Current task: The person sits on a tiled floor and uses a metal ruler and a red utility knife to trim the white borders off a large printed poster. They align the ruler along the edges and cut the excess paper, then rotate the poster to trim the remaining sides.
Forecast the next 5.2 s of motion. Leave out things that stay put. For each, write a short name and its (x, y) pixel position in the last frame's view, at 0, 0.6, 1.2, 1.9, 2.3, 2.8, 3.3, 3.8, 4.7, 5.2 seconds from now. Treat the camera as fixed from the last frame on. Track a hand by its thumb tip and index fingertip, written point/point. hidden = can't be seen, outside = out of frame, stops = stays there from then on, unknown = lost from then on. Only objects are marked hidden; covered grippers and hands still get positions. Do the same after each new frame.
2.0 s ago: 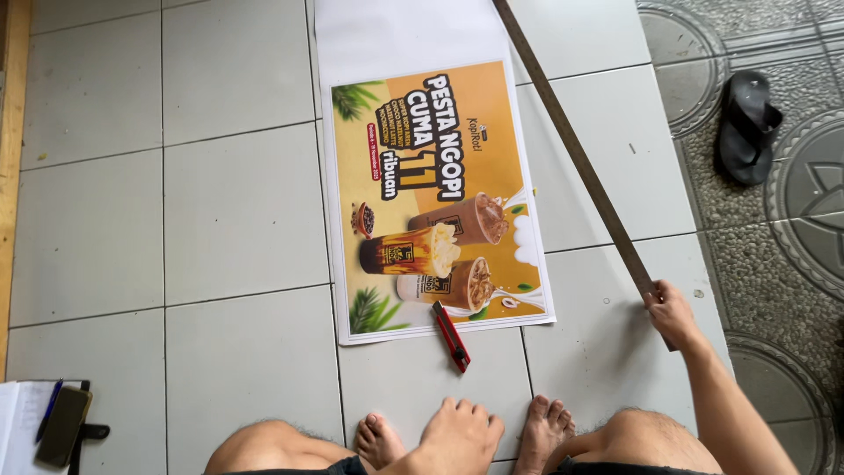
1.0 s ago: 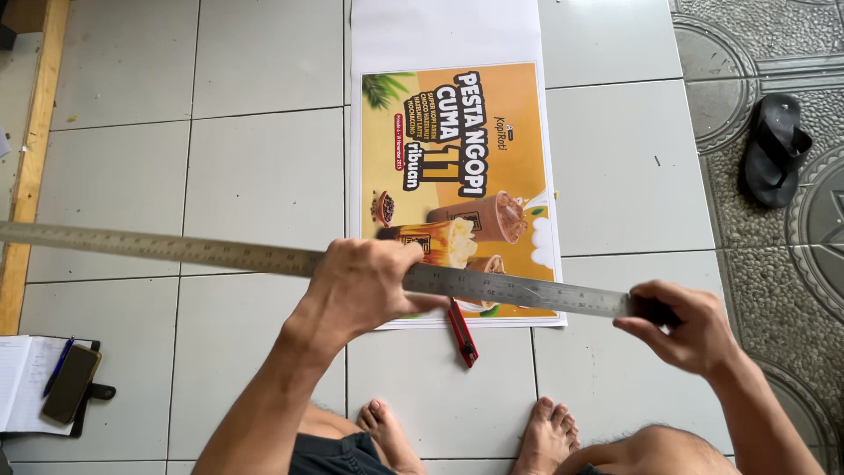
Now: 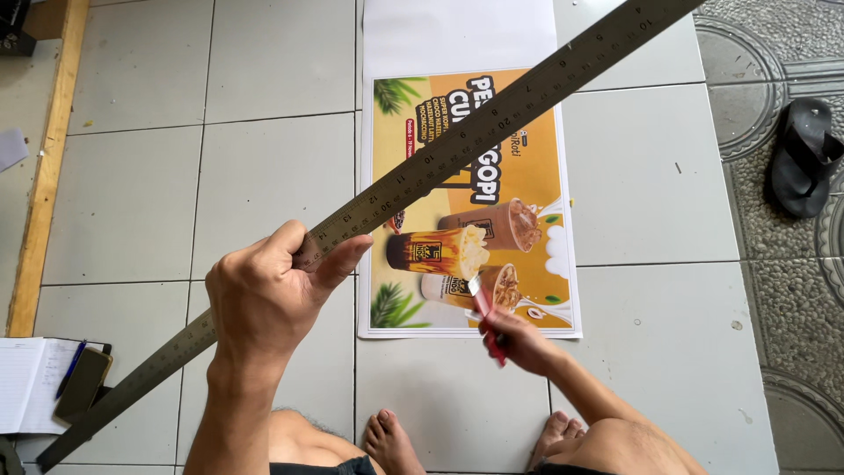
long metal ruler: (336, 231) (362, 226) (417, 239) (395, 230) (359, 223) (361, 222) (367, 212) (328, 219) (356, 183) (398, 154)
red utility knife: (488, 321) (537, 263) (498, 284) (497, 267) (448, 312) (611, 336) (513, 249) (571, 221) (512, 252) (486, 226)
printed coffee poster: (470, 201) (470, 201) (470, 201) (470, 201) (467, 205) (576, 243) (585, 226) (593, 182) (568, 194) (562, 174)
left hand: (366, 242)/(289, 287) (387, 241)/(319, 274) (453, 267)/(380, 279) (406, 238)/(394, 243) (367, 228)/(351, 241) (375, 227)/(349, 247) (376, 222)/(353, 237) (348, 222)/(323, 242) (393, 203)/(335, 219) unknown
right hand: (486, 316)/(480, 317) (542, 280)/(526, 273) (514, 306)/(488, 293) (497, 308)/(481, 261) (457, 327)/(465, 311) (616, 345)/(611, 331) (498, 272)/(522, 260) (567, 255)/(559, 217) (508, 272)/(512, 251) (466, 275)/(460, 240)

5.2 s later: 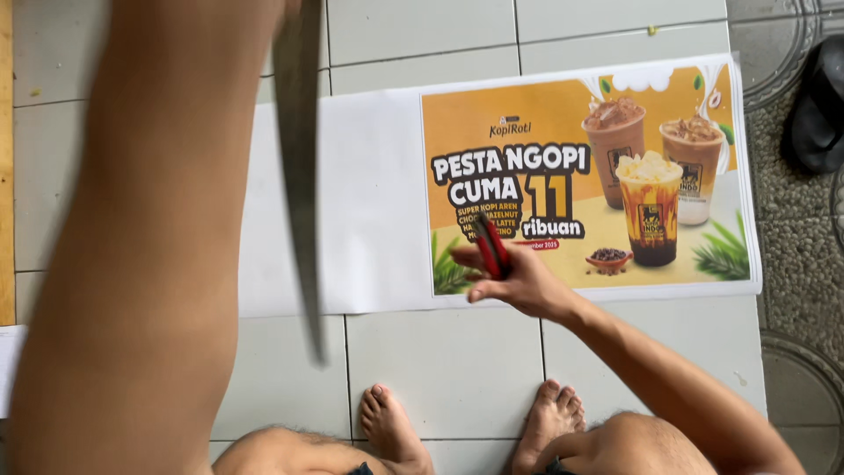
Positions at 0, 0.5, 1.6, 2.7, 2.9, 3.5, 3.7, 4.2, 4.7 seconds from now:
long metal ruler: (380, 166) (418, 131) (419, 177) (410, 207) (401, 221) (399, 210) (417, 185) (452, 193) (449, 203)
red utility knife: (491, 248) (473, 273) (558, 280) (553, 303) (540, 311) (547, 259) (566, 208) (482, 313) (474, 356)
printed coffee poster: (583, 181) (583, 181) (596, 185) (583, 186) (576, 205) (594, 168) stops
right hand: (467, 303)/(459, 256) (442, 318)/(471, 305) (530, 296)/(557, 304) (523, 320)/(549, 323) (513, 329)/(540, 332) (522, 289)/(544, 285) (528, 243)/(556, 231) (455, 327)/(480, 323) (451, 359)/(472, 358)

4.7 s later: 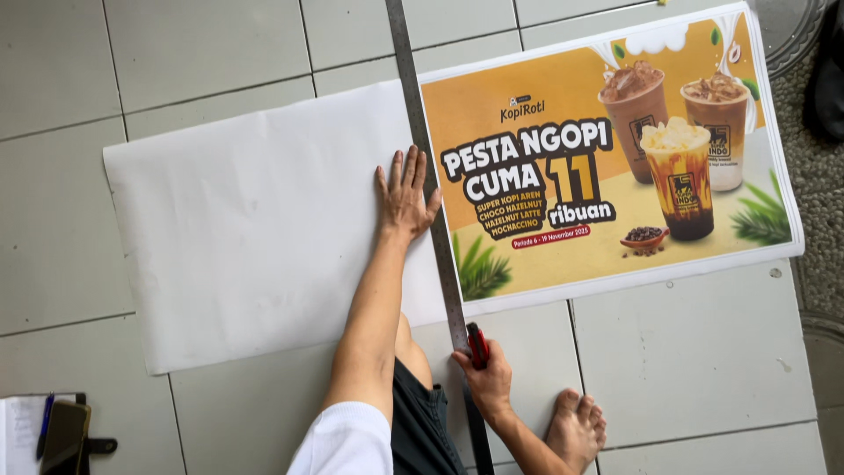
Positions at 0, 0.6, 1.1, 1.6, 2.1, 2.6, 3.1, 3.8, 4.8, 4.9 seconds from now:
long metal ruler: (433, 198) (434, 204) (436, 202) (434, 199) (433, 200) (435, 199) (434, 199) (433, 195) (447, 223) (448, 227)
red utility knife: (477, 347) (483, 357) (486, 359) (485, 356) (483, 359) (486, 359) (484, 358) (487, 361) (478, 164) (467, 153)
left hand: (440, 190)/(422, 151) (442, 199)/(425, 159) (444, 198)/(427, 159) (442, 197)/(425, 158) (440, 195)/(422, 155) (442, 194)/(424, 156) (441, 195)/(423, 156) (430, 199)/(429, 160) (443, 237)/(436, 158) (440, 243)/(436, 164)
right hand: (455, 354)/(475, 350) (459, 363)/(476, 355) (461, 365)/(478, 357) (460, 363)/(476, 355) (457, 363)/(473, 355) (460, 365)/(475, 356) (459, 364)/(475, 355) (457, 366)/(475, 360) (468, 182)/(482, 162) (458, 174)/(475, 146)

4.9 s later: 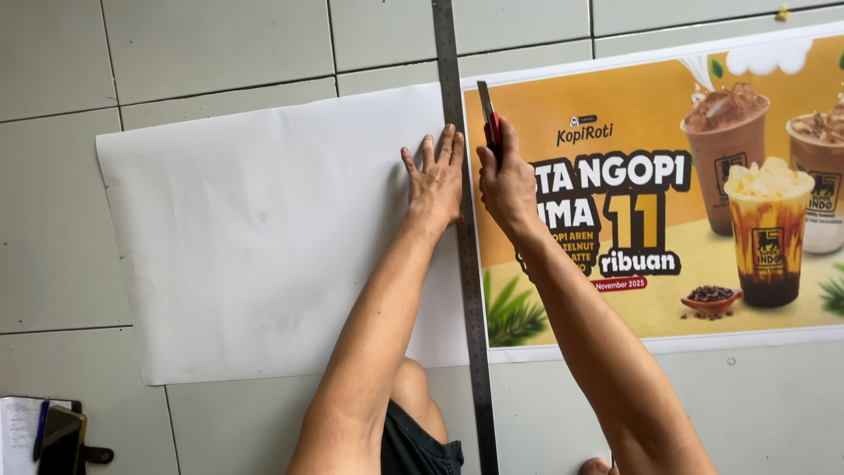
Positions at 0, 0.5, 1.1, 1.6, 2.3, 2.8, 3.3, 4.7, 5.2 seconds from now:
long metal ruler: (464, 205) (465, 215) (465, 213) (461, 190) (463, 177) (466, 174) (461, 170) (463, 175) (467, 179)
red utility knife: (492, 128) (469, 123) (468, 128) (468, 184) (474, 242) (477, 228) (477, 219) (481, 269) (486, 355)
left hand: (454, 221)/(458, 136) (462, 232)/(460, 144) (460, 226)/(460, 139) (447, 202)/(456, 121) (457, 182)/(462, 146) (467, 235)/(459, 143) stops
right hand: (481, 150)/(502, 121) (462, 146)/(477, 105) (465, 155)/(476, 113) (465, 209)/(475, 165) (475, 263)/(480, 225) (474, 248)/(482, 210) (480, 245)/(485, 205) (481, 294)/(485, 253) (489, 378)/(495, 340)

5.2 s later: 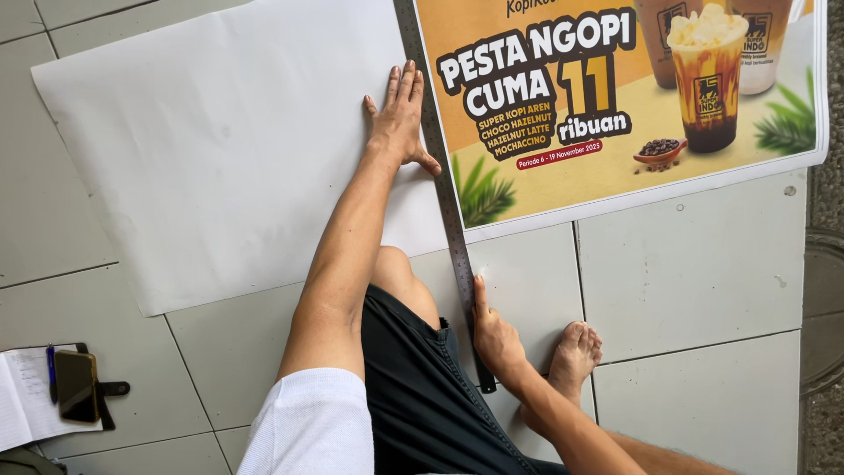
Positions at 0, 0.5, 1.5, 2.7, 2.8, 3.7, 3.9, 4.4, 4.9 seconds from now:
red utility knife: (473, 297) (523, 240) (462, 246) (478, 226) (477, 226) (488, 244) (489, 252) (483, 263) (473, 215)
blank white paper offcut: (244, 152) (244, 152) (255, 148) (84, 228) (117, 228) (179, 202) (180, 201) outside outside
left hand: (440, 177)/(418, 71) (439, 177)/(417, 72) (370, 222)/(282, 206) (149, 325)/(100, 313) (164, 317)/(109, 301) (259, 299)/(230, 343) (276, 282)/(292, 277) (59, 180)/(69, 208) (406, 180)/(382, 155)
right hand: (479, 318)/(481, 281) (497, 254)/(521, 248) (434, 272)/(466, 257) (464, 242)/(480, 242) (465, 240)/(480, 239) (476, 256)/(491, 256) (477, 260)/(492, 258) (472, 274)/(487, 262) (456, 247)/(475, 232)

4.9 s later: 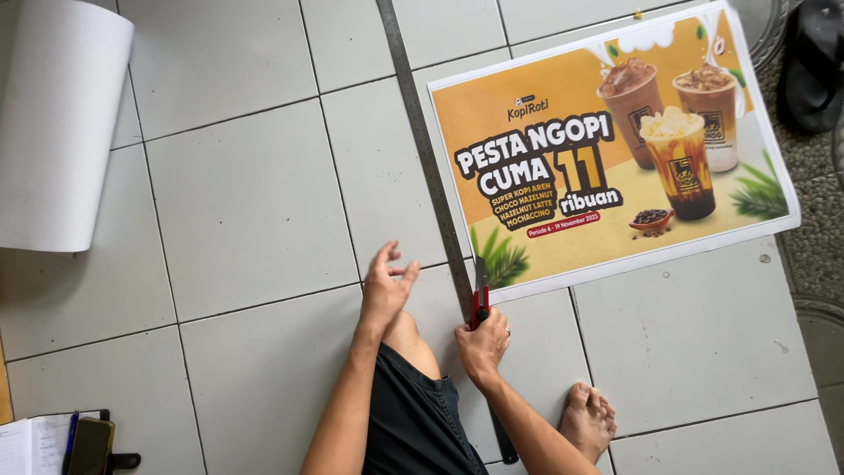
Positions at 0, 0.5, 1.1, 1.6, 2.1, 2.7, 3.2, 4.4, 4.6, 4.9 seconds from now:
long metal ruler: (442, 205) (452, 192) (494, 167) (487, 200) (508, 229) (508, 240) (506, 231) (499, 248) stops
red utility knife: (481, 297) (505, 268) (547, 245) (540, 303) (537, 336) (536, 349) (515, 359) (516, 396) stops
printed coffee poster: (609, 156) (609, 156) (511, 159) (441, 210) (379, 255) stops
left hand: (416, 263)/(394, 242) (424, 264)/(420, 250) (416, 264)/(412, 223) (411, 312)/(379, 267) (350, 360)/(316, 318) (427, 261)/(420, 239) (481, 231)/(464, 195) (475, 240)/(455, 199) (474, 232)/(457, 194) (472, 232)/(456, 194)
right hand: (466, 329)/(485, 314) (478, 294)/(489, 281) (511, 256)/(524, 264) (510, 305)/(521, 311) (516, 338)/(526, 341) (510, 358)/(529, 355) (503, 360)/(515, 356) (499, 392)/(513, 395) stops

